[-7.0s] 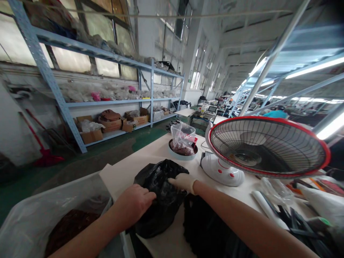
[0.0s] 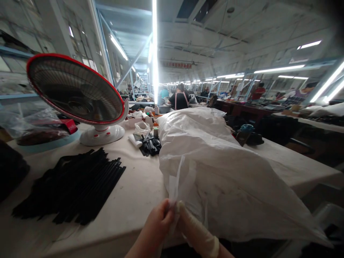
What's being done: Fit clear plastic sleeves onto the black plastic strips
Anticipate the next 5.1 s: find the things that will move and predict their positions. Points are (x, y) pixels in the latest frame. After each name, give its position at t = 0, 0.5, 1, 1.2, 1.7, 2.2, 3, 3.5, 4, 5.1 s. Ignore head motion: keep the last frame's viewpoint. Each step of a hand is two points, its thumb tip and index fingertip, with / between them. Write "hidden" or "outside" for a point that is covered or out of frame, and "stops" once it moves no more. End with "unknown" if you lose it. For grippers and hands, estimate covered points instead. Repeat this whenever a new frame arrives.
bunch of clear plastic sleeves: (174, 197) (180, 206) (163, 216) (160, 218) (194, 208) (268, 227) (228, 224) (214, 216) (216, 225) (224, 224)
left hand: (176, 207)/(179, 207) (153, 214)/(154, 219) (159, 201)/(156, 206) (157, 197)/(160, 198) (178, 180)/(181, 185) (213, 175)/(214, 174) (199, 180)/(200, 183) (203, 223)/(203, 227) unknown
right hand: (176, 195)/(171, 201) (178, 187)/(177, 187) (153, 212)/(151, 214) (151, 221)/(146, 219) (189, 225)/(181, 235) (263, 209)/(258, 208) (222, 198)/(217, 201) (212, 198)/(206, 197) (206, 208)/(201, 208) (216, 218)/(207, 216)

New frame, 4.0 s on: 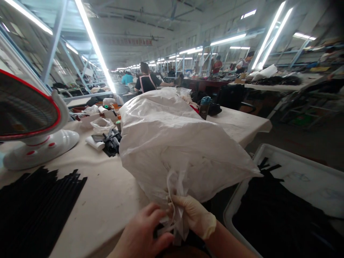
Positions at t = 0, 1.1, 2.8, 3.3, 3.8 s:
bunch of clear plastic sleeves: (178, 208) (186, 204) (211, 223) (129, 225) (129, 226)
clear plastic sleeve: hidden hidden (181, 200) (16, 209) (95, 196)
right hand: (167, 197)/(165, 196) (177, 202)/(172, 202) unknown

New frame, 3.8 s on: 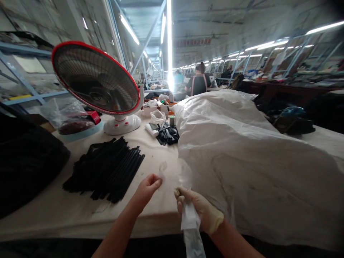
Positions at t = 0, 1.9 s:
bunch of clear plastic sleeves: (188, 211) (172, 196)
left hand: (162, 181)/(160, 186) (153, 206)/(153, 213)
right hand: (178, 186)/(180, 191) (170, 168)/(169, 175)

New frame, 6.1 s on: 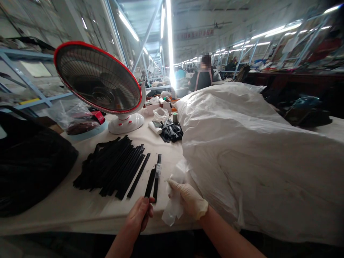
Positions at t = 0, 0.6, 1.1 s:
bunch of clear plastic sleeves: (175, 195) (175, 184) (180, 191)
black plastic strip: (149, 192) (160, 203) (162, 186)
black plastic strip: (147, 192) (155, 201) (144, 199)
left hand: (149, 197)/(155, 202) (157, 211)/(163, 219) (154, 204)/(152, 207)

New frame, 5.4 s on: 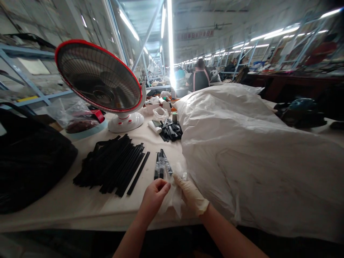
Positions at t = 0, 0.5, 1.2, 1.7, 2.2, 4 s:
bunch of clear plastic sleeves: (177, 190) (178, 187) (186, 177) (176, 200) hidden (170, 183)
black plastic strip: (139, 173) (140, 170) (164, 186) (169, 181) (169, 187) hidden
left hand: (169, 183)/(169, 190) (147, 172)/(146, 174) (151, 208)/(154, 202) (154, 198)/(154, 188) (160, 198)/(160, 202) (167, 188)/(163, 188)
right hand: (174, 174)/(171, 176) (168, 181)/(170, 183) (181, 161)/(182, 169) (163, 186)/(163, 189) unknown

